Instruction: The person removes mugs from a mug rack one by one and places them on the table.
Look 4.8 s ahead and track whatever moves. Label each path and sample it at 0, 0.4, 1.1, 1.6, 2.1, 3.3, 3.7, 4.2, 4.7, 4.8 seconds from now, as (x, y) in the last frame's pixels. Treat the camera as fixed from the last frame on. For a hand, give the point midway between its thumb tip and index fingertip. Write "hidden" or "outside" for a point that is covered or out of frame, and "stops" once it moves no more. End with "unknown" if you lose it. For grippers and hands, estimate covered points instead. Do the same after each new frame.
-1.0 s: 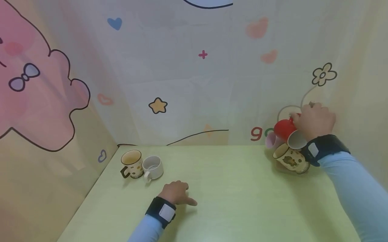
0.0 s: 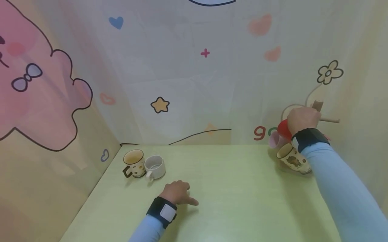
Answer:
red mug: (284, 130) (286, 130) (299, 136) (310, 135) (311, 135) (313, 135) stops
wooden mug rack: (314, 118) (313, 118) (310, 119) (309, 121) (310, 121) (309, 124) stops
right hand: (293, 122) (295, 126) (303, 131) (309, 126) (311, 126) (330, 132) (320, 140) unknown

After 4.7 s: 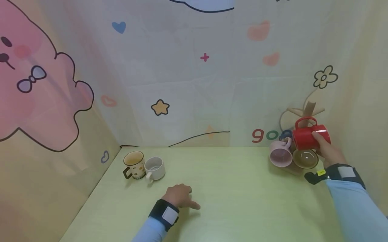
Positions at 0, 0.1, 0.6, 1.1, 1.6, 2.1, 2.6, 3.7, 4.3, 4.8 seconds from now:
red mug: (311, 136) (311, 136) (313, 135) (320, 136) (315, 143) (293, 151) (269, 162) (219, 190) stops
left hand: (198, 195) (198, 195) (197, 196) (198, 196) (198, 196) (199, 194) (202, 192) (214, 195) (215, 194) (212, 190)
right hand: (316, 136) (317, 136) (319, 134) (322, 134) (315, 140) (296, 145) (272, 154) (221, 185) (222, 184) (222, 181)

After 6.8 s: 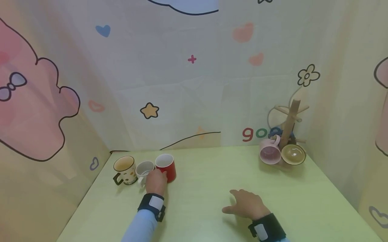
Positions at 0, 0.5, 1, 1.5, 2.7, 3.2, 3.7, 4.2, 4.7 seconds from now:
left hand: (169, 171) (169, 171) (170, 173) (169, 182) (191, 194) stops
right hand: (227, 197) (227, 198) (227, 198) (225, 198) (232, 196) (250, 175) (268, 145) (266, 141) (269, 142)

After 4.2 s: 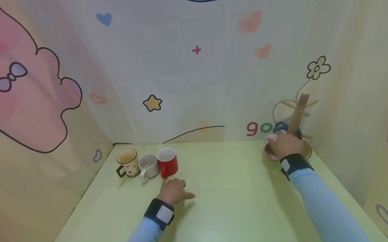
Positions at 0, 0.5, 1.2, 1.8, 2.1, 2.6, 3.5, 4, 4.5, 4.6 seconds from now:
pink mug: (272, 147) (272, 148) (272, 147) (271, 147) (271, 147) (273, 151) (285, 154) (295, 155) stops
right hand: (271, 136) (274, 137) (276, 136) (274, 137) (275, 137) (277, 141) (288, 143) (293, 142) (296, 147) (298, 146)

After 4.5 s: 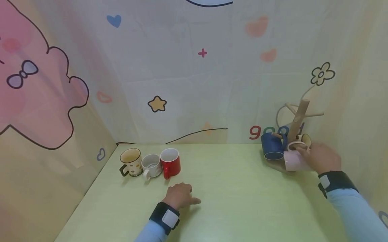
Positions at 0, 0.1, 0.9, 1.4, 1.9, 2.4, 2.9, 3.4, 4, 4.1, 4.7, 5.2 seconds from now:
pink mug: (296, 160) (296, 160) (299, 160) (299, 159) (302, 161) (305, 162) (298, 163) (279, 166) (255, 174) (251, 176) (231, 182) (221, 185)
left hand: (198, 193) (198, 193) (198, 194) (198, 194) (199, 194) (200, 195) (201, 193) (203, 191) (206, 189) (207, 188) (212, 188) (217, 195)
right hand: (299, 152) (301, 150) (301, 158) (302, 156) (305, 157) (309, 158) (300, 158) (282, 161) (256, 165) (252, 167) (233, 177) (223, 183)

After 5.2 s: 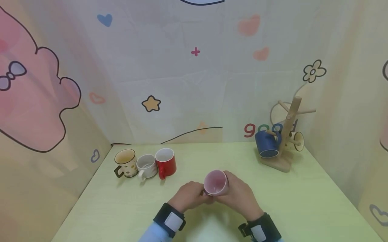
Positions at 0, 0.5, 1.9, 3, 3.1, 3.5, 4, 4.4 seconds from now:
pink mug: (216, 184) (217, 183) (188, 158) (185, 159) stops
left hand: (213, 194) (212, 189) (190, 165) (188, 164) (188, 165) (187, 171) (188, 186) (187, 189)
right hand: (218, 181) (218, 179) (236, 187) (237, 189) (237, 188) (238, 187) (244, 184) (255, 171)

